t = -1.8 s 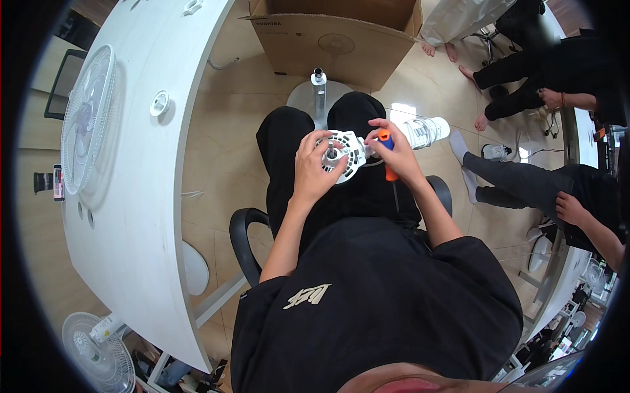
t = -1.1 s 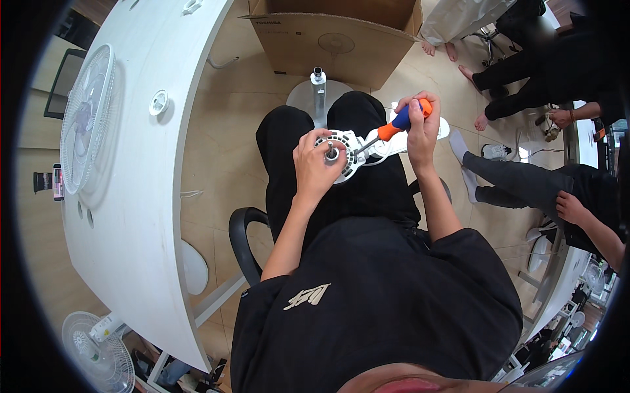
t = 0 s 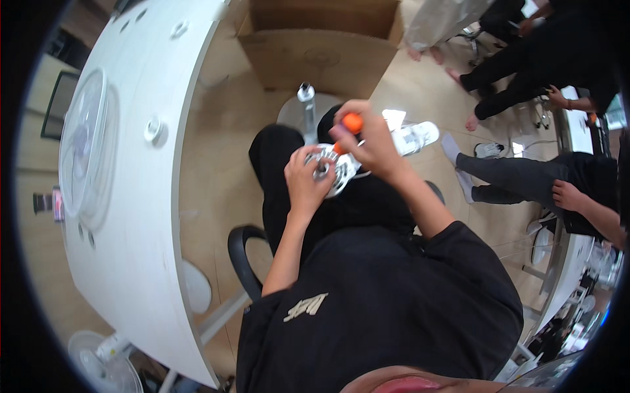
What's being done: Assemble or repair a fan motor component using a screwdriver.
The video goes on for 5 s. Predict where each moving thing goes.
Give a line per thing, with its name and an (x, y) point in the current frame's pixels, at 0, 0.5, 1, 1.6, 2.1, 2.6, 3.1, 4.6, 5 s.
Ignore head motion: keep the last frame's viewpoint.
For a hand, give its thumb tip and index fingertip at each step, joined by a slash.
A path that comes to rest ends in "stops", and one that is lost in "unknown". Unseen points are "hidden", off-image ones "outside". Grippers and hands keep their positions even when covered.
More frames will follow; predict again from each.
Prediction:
orange and blue screwdriver: (342, 144) (323, 161) (324, 153) (325, 147) (324, 147) (321, 152) (333, 150) stops
white fan motor assembly: (346, 169) (331, 184) (334, 183) (336, 182) (334, 181) (336, 174) (343, 168) (348, 166) (348, 164)
left hand: (331, 168)/(326, 165) (323, 177)/(312, 169) (326, 171)/(317, 166) (331, 171)/(323, 168) (329, 171)/(320, 169) (331, 172)/(320, 165) (336, 166)/(325, 164) stops
right hand: (332, 132)/(340, 113) (304, 158)/(304, 141) (313, 156)/(311, 134) (318, 156)/(318, 141) (315, 158)/(316, 137) (316, 158)/(317, 140) (327, 151)/(329, 140) stops

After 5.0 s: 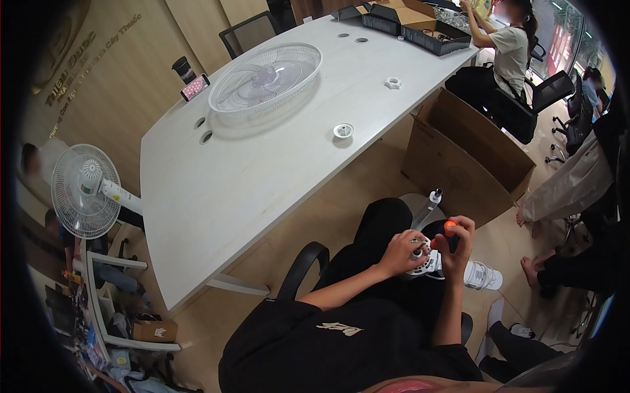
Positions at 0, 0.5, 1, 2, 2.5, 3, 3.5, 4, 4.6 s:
orange and blue screwdriver: (442, 237) (439, 239) (437, 235) (436, 236) (449, 243) (446, 248) (445, 245) (438, 240) (452, 249)
white fan motor assembly: (433, 261) (432, 262) (415, 267) (414, 269) (420, 270) (426, 271) (428, 270) (421, 270) (427, 274)
right hand: (438, 238)/(445, 229) (438, 238)/(442, 230) (427, 239)/(434, 229) (427, 242)/(434, 231) (438, 247)/(447, 236) (441, 253)/(448, 242) (441, 250)/(447, 239) (433, 249)/(438, 236) (449, 253)/(455, 241)

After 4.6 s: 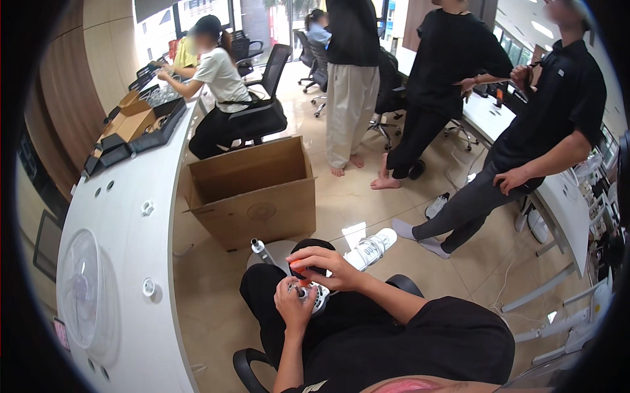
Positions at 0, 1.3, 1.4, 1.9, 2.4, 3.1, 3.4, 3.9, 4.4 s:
orange and blue screwdriver: (301, 273) (301, 275) (300, 276) (305, 275) (302, 277) (304, 273) (305, 272) (307, 271) (282, 257)
right hand: (304, 276)/(294, 268) (300, 273)/(290, 266) (298, 274)/(286, 268) (304, 275)/(291, 267) (298, 283)/(291, 267) (298, 284)/(292, 262) (303, 278)/(294, 256) (301, 284)/(296, 258) (293, 276)/(295, 225)

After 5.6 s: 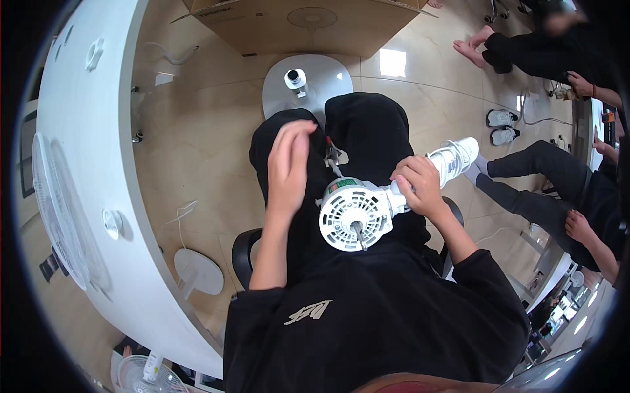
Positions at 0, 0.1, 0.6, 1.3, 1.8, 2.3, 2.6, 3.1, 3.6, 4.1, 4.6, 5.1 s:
orange and blue screwdriver: (328, 142) (328, 142) (323, 125) (317, 126) (303, 129) (273, 297) (290, 299) (306, 222) (310, 219) (311, 217) (323, 200) (335, 207)
white fan motor assembly: (372, 209) (368, 209) (375, 216) (365, 198) (357, 178) (361, 178) (366, 214) (366, 214) (366, 214) (366, 214) (366, 214) (361, 189)
left hand: (311, 156)/(321, 137) (322, 113)/(324, 114) (324, 140)/(321, 127) (325, 121)/(328, 110) (306, 114)/(282, 89) (274, 217)/(218, 187) (287, 213)/(226, 154) (317, 181)/(271, 128) (320, 176)/(276, 126) (322, 176)/(279, 123) (303, 178)/(289, 133) (335, 182)/(316, 154)
right hand: (398, 179)/(398, 178) (396, 181)/(398, 180) (405, 181)/(403, 185) (398, 168)/(398, 174) (385, 146)/(389, 149) (392, 134)/(386, 136) (366, 114)/(351, 111) (318, 173)/(295, 142) (318, 172)/(303, 151) (319, 173)/(305, 153) (317, 182)/(305, 149) (327, 184)/(310, 153)

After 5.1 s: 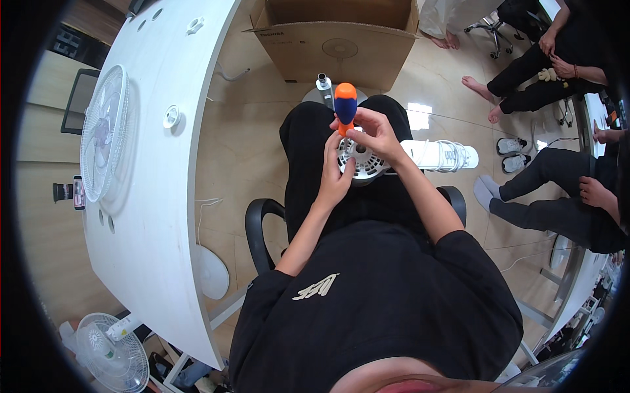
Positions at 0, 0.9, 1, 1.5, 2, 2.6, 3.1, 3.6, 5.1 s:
orange and blue screwdriver: (345, 118) (349, 130) (348, 130) (346, 130) (341, 135) (345, 131) (353, 126) (348, 131) (351, 131)
left hand: (354, 159)/(340, 133) (346, 155)/(335, 136) (345, 154)/(336, 134) (344, 152)/(338, 127) (339, 151)/(337, 131) (346, 150)/(339, 132) (353, 149)/(344, 125) stops
right hand: (345, 137)/(335, 115) (337, 156)/(334, 135) (338, 157)/(334, 135) (338, 156)/(327, 130) (344, 149)/(338, 99) (339, 149)/(342, 95) (341, 136)/(343, 106) (340, 142)/(340, 115) (338, 147)/(349, 113)

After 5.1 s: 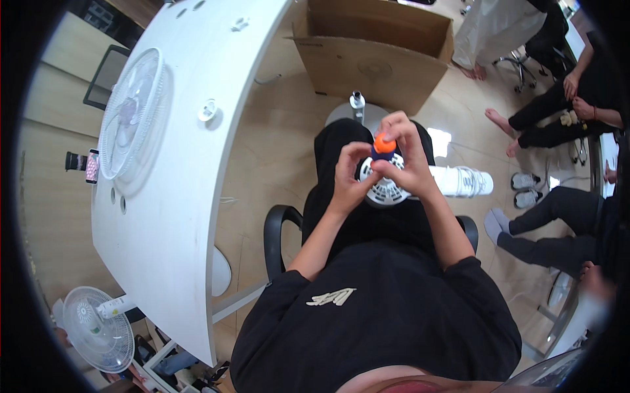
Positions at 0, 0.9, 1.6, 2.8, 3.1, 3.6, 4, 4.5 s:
orange and blue screwdriver: (382, 154) (385, 147) (379, 152) (379, 157) (374, 159) (369, 154) (371, 156) (382, 155)
left hand: (383, 171)/(368, 148) (384, 166)/(377, 147) (377, 171)/(367, 150) (311, 391)/(273, 377) (283, 358)/(248, 339) (370, 171)/(367, 160) (373, 171)/(368, 169) (378, 176)/(374, 171)
right hand: (369, 167)/(384, 137) (384, 157)/(388, 137) (386, 156)/(382, 136) (369, 164)/(379, 142) (373, 165)/(370, 144) (373, 164)/(369, 143) (374, 169)/(374, 147) (374, 166)/(385, 141)

